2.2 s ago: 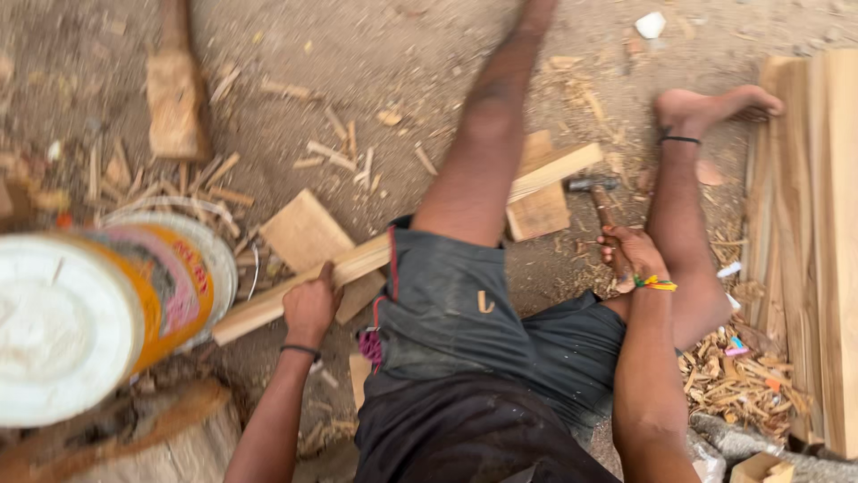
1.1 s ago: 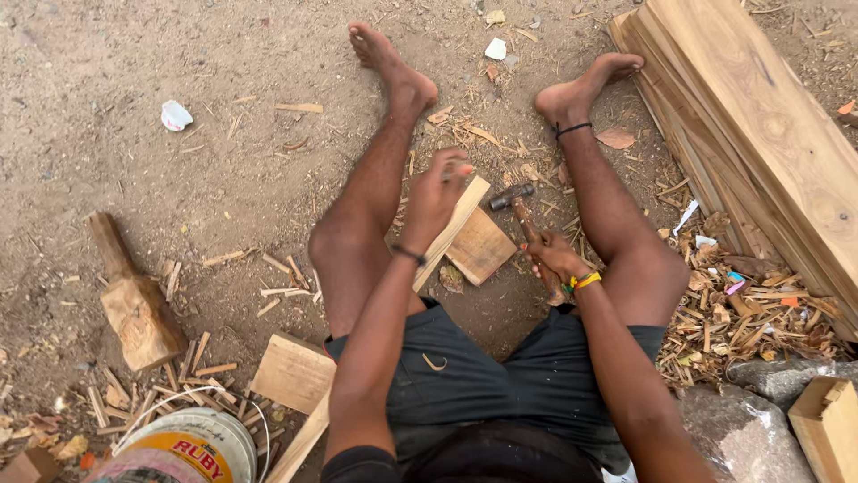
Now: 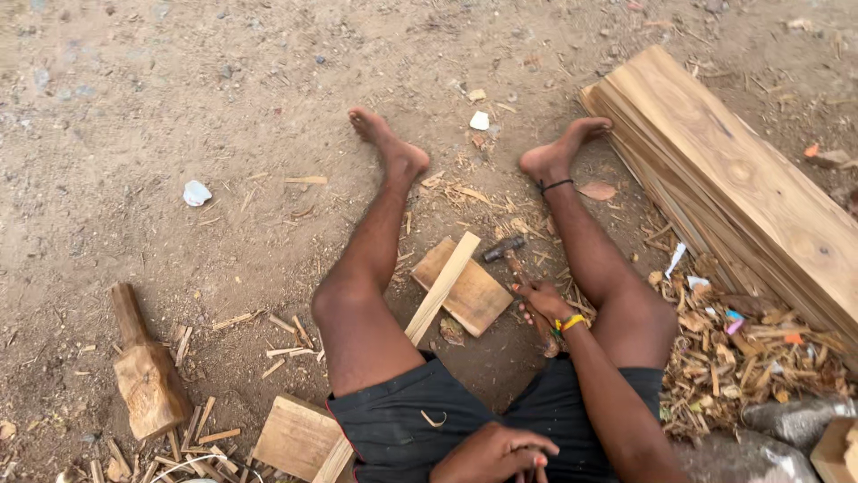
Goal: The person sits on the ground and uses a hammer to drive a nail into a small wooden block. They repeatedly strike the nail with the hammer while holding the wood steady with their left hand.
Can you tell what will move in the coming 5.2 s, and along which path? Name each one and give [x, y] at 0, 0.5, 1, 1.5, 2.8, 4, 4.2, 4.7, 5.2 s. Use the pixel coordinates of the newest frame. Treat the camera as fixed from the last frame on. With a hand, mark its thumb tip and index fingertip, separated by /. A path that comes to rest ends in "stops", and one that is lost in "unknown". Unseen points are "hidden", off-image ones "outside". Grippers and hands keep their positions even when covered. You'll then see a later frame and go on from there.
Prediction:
metal hammer with wooden handle: [520, 274] [514, 273] [527, 298] [513, 285] [566, 248] [567, 218] [590, 211] [519, 242] [630, 193]
thick metal nail or punch: hidden hidden outside [500, 318] [477, 227] stops
left hand: [538, 458]/[551, 454] [521, 482]/[534, 479] outside [497, 318]/[509, 306] [477, 231]/[480, 226] stops
right hand: [513, 287]/[517, 292] [511, 289]/[513, 297] [518, 302]/[516, 315] [507, 302]/[514, 309] [550, 303]/[558, 300] [546, 272]/[557, 269] [557, 265]/[573, 256] [522, 285]/[539, 275] [575, 255]/[588, 254]

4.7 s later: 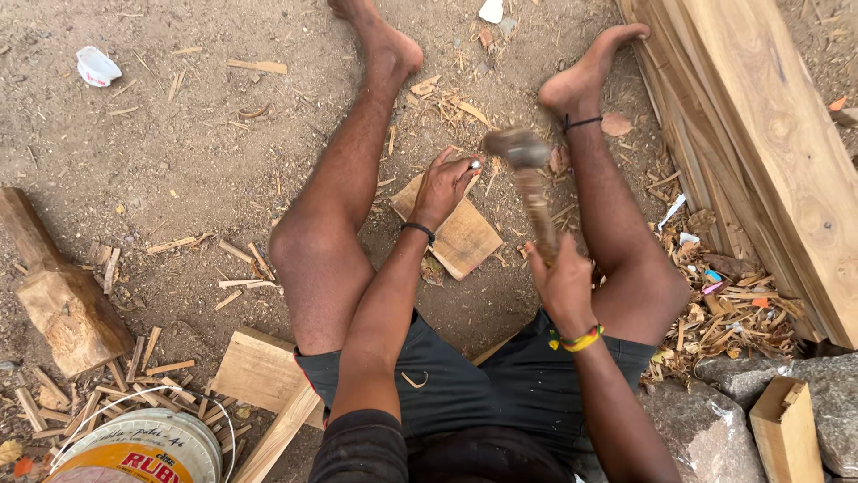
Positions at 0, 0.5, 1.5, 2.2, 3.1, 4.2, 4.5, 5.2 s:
metal hammer with wooden handle: [532, 195] [699, 164] [530, 184] [531, 184] [590, 161] [617, 163] [651, 176] [733, 161]
thick metal nail or punch: [475, 165] [473, 166] [475, 165] [482, 166] [457, 162] [466, 171] stops
right hand: [528, 246]/[549, 236] [610, 231]/[621, 229] [535, 246]/[557, 241] [534, 241]/[558, 243] [560, 229]/[576, 229] [570, 236]/[585, 241] [575, 244]/[591, 243] [618, 228]/[636, 224]

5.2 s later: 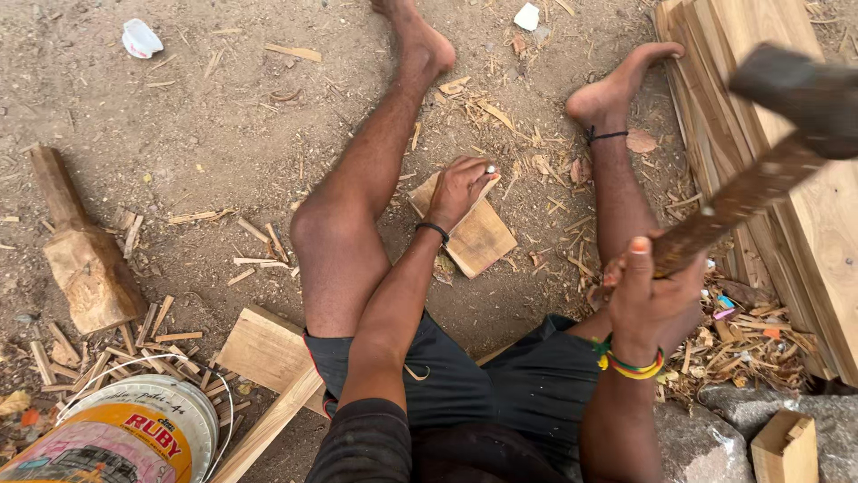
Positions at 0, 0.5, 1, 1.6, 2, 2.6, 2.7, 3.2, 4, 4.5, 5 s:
metal hammer with wooden handle: [764, 181] [523, 212] [783, 259] [637, 191] [744, 215] [631, 193] [676, 193] [740, 217] [715, 179] [525, 217] [769, 261]
right hand: [640, 237]/[658, 236] [535, 261]/[556, 253] [692, 257]/[693, 249] [586, 250]/[603, 255] [626, 256]/[642, 252] [581, 257]/[598, 264] [598, 255]/[614, 258] [625, 262]/[642, 258] [617, 245]/[635, 244] [546, 258]/[569, 256] [693, 255]/[694, 253]

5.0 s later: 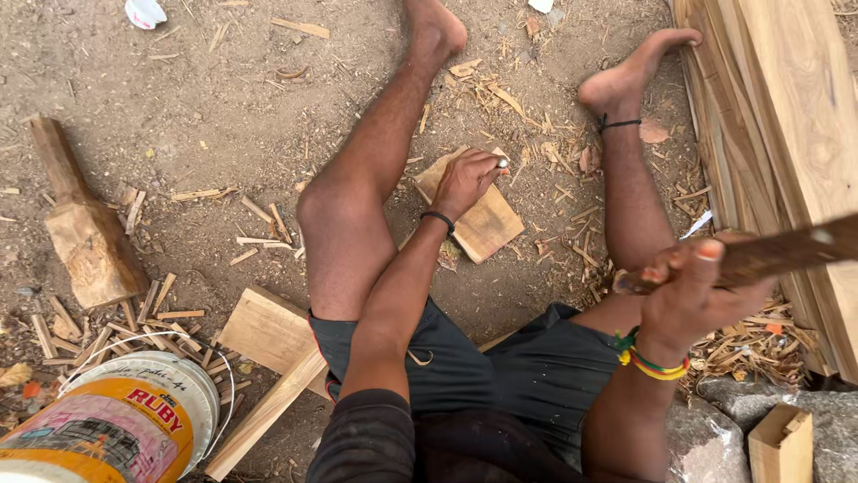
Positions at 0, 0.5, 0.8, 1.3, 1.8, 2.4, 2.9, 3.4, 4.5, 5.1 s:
metal hammer with wooden handle: [791, 250] [541, 195] [676, 170] [783, 247] [543, 201] [772, 254] [699, 180] [792, 224] [577, 186] [577, 204]
thick metal nail or punch: [501, 164] [504, 169] [493, 156] [493, 158] [492, 172] [496, 160] [492, 155] [499, 159] [483, 148] [482, 158]
left hand: [502, 171]/[502, 167] [500, 169]/[498, 165] [492, 166]/[496, 158] [491, 167]/[493, 158] [490, 169]/[491, 158] [495, 170]/[496, 160] [491, 163]/[495, 157] [498, 171]/[496, 165] [490, 154]/[491, 146] [488, 168]/[476, 160]
right hand: [713, 241]/[712, 240] [543, 251]/[561, 244] [608, 232]/[621, 237] [676, 252]/[682, 256] [542, 257]/[564, 249] [672, 252]/[683, 246] [611, 236]/[625, 235] [647, 252]/[660, 246] [556, 250]/[569, 258] [477, 241]/[518, 199]

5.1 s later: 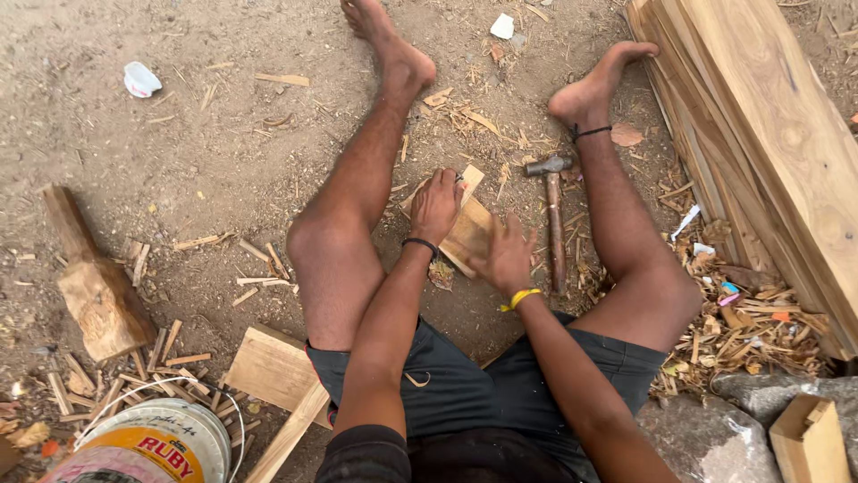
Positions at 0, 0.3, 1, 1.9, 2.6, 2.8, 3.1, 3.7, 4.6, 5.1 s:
metal hammer with wooden handle: [554, 212] [554, 212] [554, 212] [542, 195] [544, 202] [544, 207] [541, 211] [628, 226] [638, 222] [819, 301]
long pale wooden strip: [311, 405] [312, 402] [316, 388] [309, 380] [313, 386] stops
thick metal nail or punch: [457, 177] [459, 176] hidden hidden [508, 173] [507, 182] [500, 181] [491, 172] [493, 182] [494, 184]
small rectangular wooden block: [461, 228] [467, 229] [480, 200] stops
left hand: [463, 187]/[451, 180] [476, 200]/[451, 173] [499, 203]/[485, 174] [489, 166]/[495, 156] [513, 178]/[518, 168] [506, 192]/[513, 179] [502, 189]/[504, 182] [493, 180]/[491, 175] [492, 190]/[493, 179] [492, 190]/[493, 180]
right hand: [464, 257]/[498, 213] [456, 271]/[474, 217] [468, 252]/[495, 207] [523, 223]/[543, 225] [526, 222]/[532, 224] [527, 224]/[533, 226] [525, 230]/[532, 230] [577, 259]/[589, 252] [584, 268]/[603, 258] [703, 281]/[735, 268]

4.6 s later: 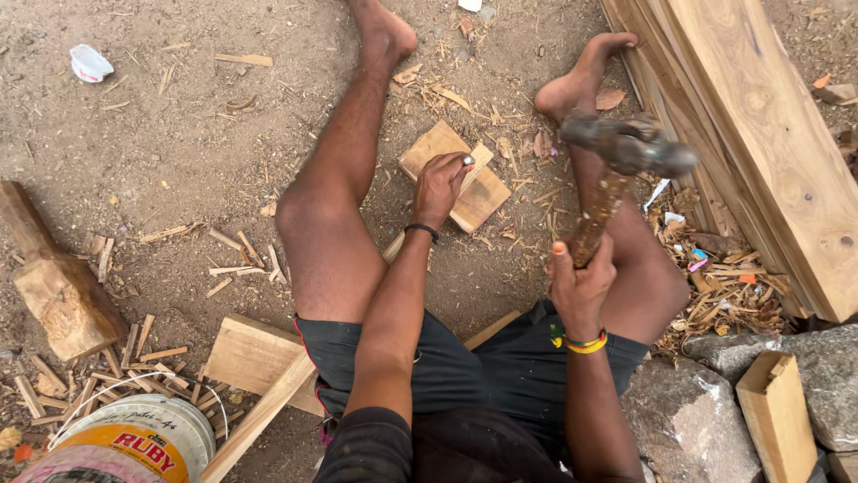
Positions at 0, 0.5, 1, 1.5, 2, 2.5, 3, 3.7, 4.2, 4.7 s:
metal hammer with wooden handle: [607, 190] [773, 255] [521, 179] [737, 244] [563, 162] [747, 253] [547, 193] [616, 178] [622, 153] [570, 184]
right hand: [557, 241]/[576, 229] [668, 243]/[699, 230] [531, 234]/[548, 218] [645, 240]/[682, 230] [550, 228]/[570, 222] [671, 239]/[700, 236] [536, 248]/[556, 247] [558, 227]/[601, 221] [568, 221]/[588, 225] [539, 230]/[569, 223]

